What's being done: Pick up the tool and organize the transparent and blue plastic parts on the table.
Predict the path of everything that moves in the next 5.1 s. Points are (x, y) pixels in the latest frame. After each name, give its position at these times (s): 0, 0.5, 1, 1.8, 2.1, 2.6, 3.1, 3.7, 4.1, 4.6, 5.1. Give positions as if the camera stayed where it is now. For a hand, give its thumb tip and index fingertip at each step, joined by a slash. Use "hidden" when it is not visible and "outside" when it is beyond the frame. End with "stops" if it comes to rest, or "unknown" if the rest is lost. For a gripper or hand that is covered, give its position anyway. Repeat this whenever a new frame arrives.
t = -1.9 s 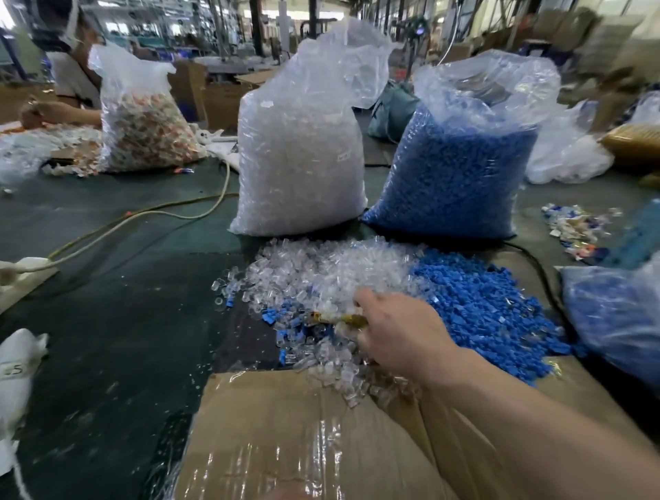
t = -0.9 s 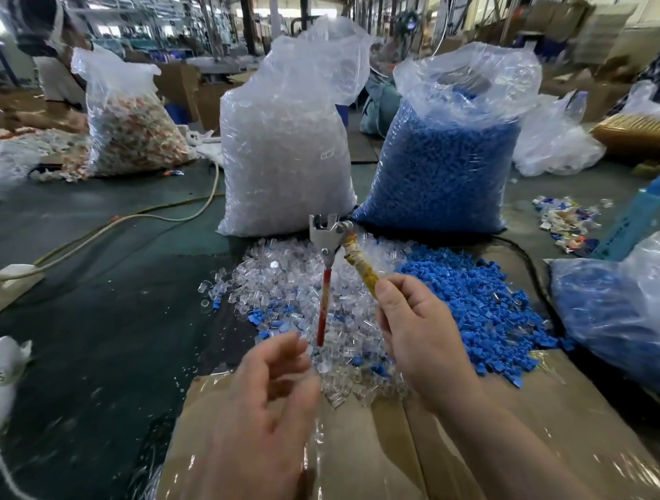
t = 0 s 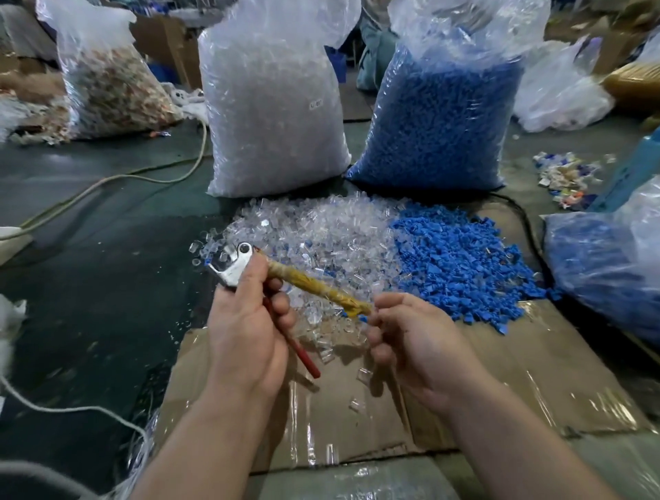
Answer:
pliers with red and yellow handles: (280, 291) (322, 329) (484, 301) (488, 330) stops
small blue plastic part: hidden hidden hidden hidden hidden hidden hidden (383, 312) (383, 312) (394, 288) (376, 290)
small transparent plastic cap: hidden hidden hidden hidden hidden hidden hidden hidden hidden (301, 304) (320, 316)
left hand: (262, 254)/(277, 271) (277, 268)/(318, 298) (324, 349)/(300, 305) (355, 345)/(300, 282) (359, 382)/(295, 295) (332, 330)/(308, 312) (348, 357)/(318, 324) (336, 344)/(322, 323) (328, 338)/(326, 324) (297, 303)/(299, 298) (318, 325)/(321, 311)
right hand: (376, 314)/(371, 304) (378, 299)/(348, 311) (507, 339)/(497, 327) (330, 403)/(348, 326) (349, 379)/(364, 340) (353, 325)/(375, 304) (371, 332)/(410, 314) (369, 322)/(382, 309) (373, 319)/(377, 313) (383, 288)/(385, 284) (385, 286)/(375, 285)

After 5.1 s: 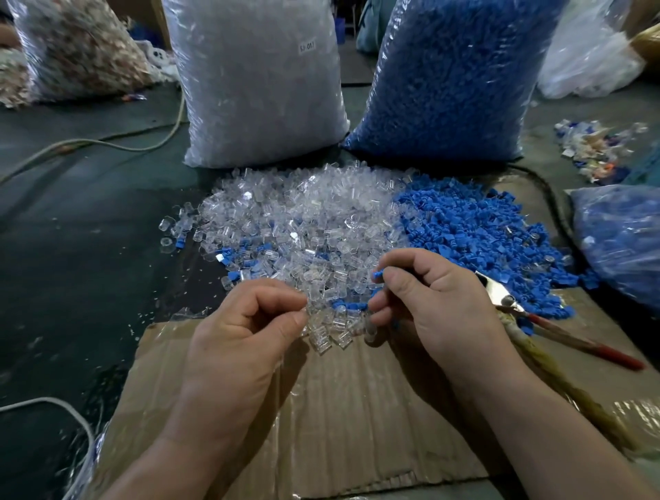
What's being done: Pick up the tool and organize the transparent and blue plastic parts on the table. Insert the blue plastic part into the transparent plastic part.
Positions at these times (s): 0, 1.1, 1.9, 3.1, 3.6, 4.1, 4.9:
pliers with red and yellow handles: (544, 340) (544, 340) (544, 340) (544, 340) (513, 309) (516, 317) (396, 290)
small blue plastic part: (377, 275) hidden (338, 299) hidden (341, 287) (318, 271) (325, 269)
small transparent plastic cap: (307, 307) (334, 297) (329, 301) hidden hidden hidden hidden
left hand: (305, 318)/(307, 302) (324, 311)/(328, 295) (327, 306)/(329, 295) unknown
right hand: (388, 270)/(376, 269) (364, 290)/(353, 289) (350, 306)/(342, 300) (353, 297)/(340, 269) (477, 337)/(514, 282) (540, 362)/(515, 301) (412, 332)/(375, 274)

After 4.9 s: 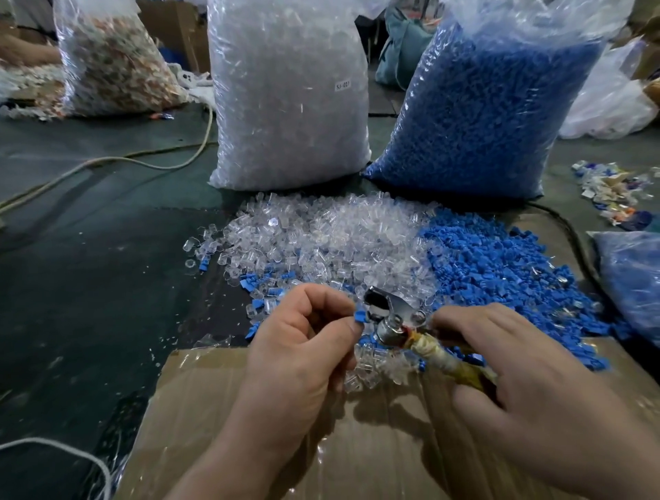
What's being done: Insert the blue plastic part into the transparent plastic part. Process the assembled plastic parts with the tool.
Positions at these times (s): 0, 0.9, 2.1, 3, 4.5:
pliers with red and yellow handles: (438, 345) (451, 331) (465, 330) stops
small blue plastic part: (360, 314) (349, 315) (389, 364) (386, 361) (382, 340)
small transparent plastic cap: hidden hidden (380, 367) hidden (374, 343)
left hand: (361, 328)/(354, 316) (348, 325)/(347, 322) (393, 344)/(370, 374) (388, 342)/(377, 370) (377, 345)/(372, 370)
right hand: (454, 391)/(409, 321) (448, 366)/(441, 308) (383, 360)/(399, 392) (385, 350)/(398, 385) (401, 337)/(398, 332)

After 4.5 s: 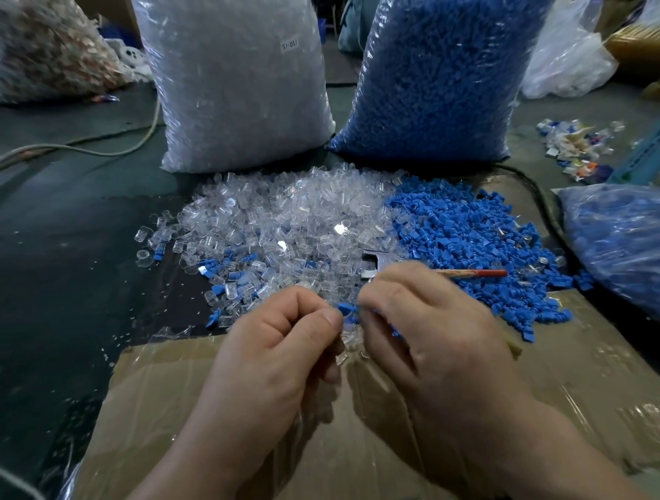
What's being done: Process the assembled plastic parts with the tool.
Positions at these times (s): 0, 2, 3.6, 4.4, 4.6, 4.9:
pliers with red and yellow handles: (431, 278) (404, 319) (407, 322) (412, 326) stops
small blue plastic part: (345, 308) (322, 282) (329, 291) (338, 298) stops
small transparent plastic cap: (337, 312) (319, 289) hidden hidden hidden hidden
left hand: (339, 315)/(336, 340) (310, 292)/(313, 292) (326, 308)/(321, 303) (333, 311)/(331, 305) stops
right hand: (364, 304)/(363, 300) (451, 378)/(400, 300) (453, 384)/(407, 306) (445, 381)/(415, 333) (444, 377)/(413, 322) (442, 382)/(411, 337)

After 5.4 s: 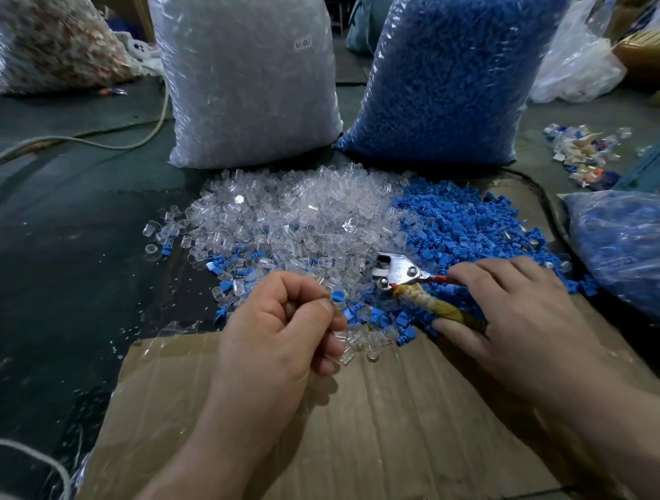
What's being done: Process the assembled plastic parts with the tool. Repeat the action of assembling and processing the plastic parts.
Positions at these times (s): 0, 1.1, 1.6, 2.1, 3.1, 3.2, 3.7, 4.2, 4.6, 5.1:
small blue plastic part: (338, 296) (350, 318) (383, 341) (367, 460) (365, 453) stops
small transparent plastic cap: (333, 302) hidden (371, 335) (364, 466) (356, 464) stops
small blue plastic part: (291, 475) (291, 475) (291, 475) (291, 475) (327, 326) (323, 322) (341, 315) (375, 304) (355, 308) (372, 289)
small transparent plastic cap: hidden hidden hidden hidden hidden hidden hidden hidden (328, 333) (324, 301)
left hand: (323, 302)/(333, 308) (348, 297)/(325, 344) (382, 345)/(369, 349) (275, 314)/(250, 324) (328, 331)/(320, 328) (325, 330)/(327, 319) (343, 318)/(339, 298) (327, 328)/(315, 301) (335, 346)/(332, 323) (324, 303)/(330, 295)
right hand: (438, 318)/(458, 281) (358, 318)/(361, 317) (387, 340)/(400, 362) (369, 456)/(384, 435) (338, 333)/(335, 313) (338, 333)/(335, 315) (336, 331)/(324, 297) (357, 305)/(367, 314) (340, 312)/(346, 315) (355, 299)/(353, 291)

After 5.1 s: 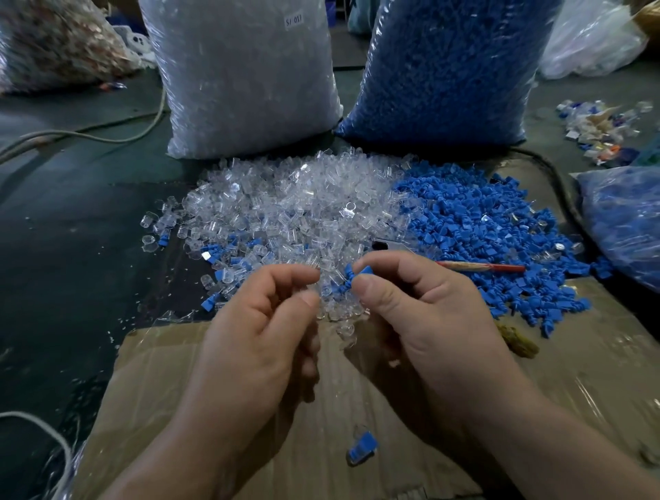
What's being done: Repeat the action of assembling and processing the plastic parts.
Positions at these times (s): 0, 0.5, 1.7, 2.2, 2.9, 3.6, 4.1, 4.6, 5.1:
pliers with red and yellow handles: (441, 276) (441, 276) (441, 276) (441, 276) (435, 264) (388, 307) (388, 313) (405, 273) (414, 271)
small blue plastic part: (364, 272) (354, 275) hidden hidden (315, 290) (313, 290) (313, 298) (318, 298) (332, 315)
small transparent plastic cap: (318, 288) (326, 286) (323, 299) (323, 302) (310, 295) (309, 295) (311, 299) (314, 303) hidden
left hand: (317, 289)/(324, 281) (316, 286)/(329, 288) (314, 302)/(324, 295) (328, 310)/(321, 295) (314, 304)/(310, 289) (310, 307)/(311, 292) (316, 311)/(314, 295) (309, 303)/(314, 297) (323, 291)/(331, 295)
right hand: (349, 284)/(347, 276) (347, 286)/(338, 289) (334, 294)/(321, 284) (339, 318)/(324, 279) (443, 290)/(433, 239) (408, 351)/(372, 277) (397, 356)/(387, 317) (390, 292)/(405, 250) (344, 313)/(354, 323)

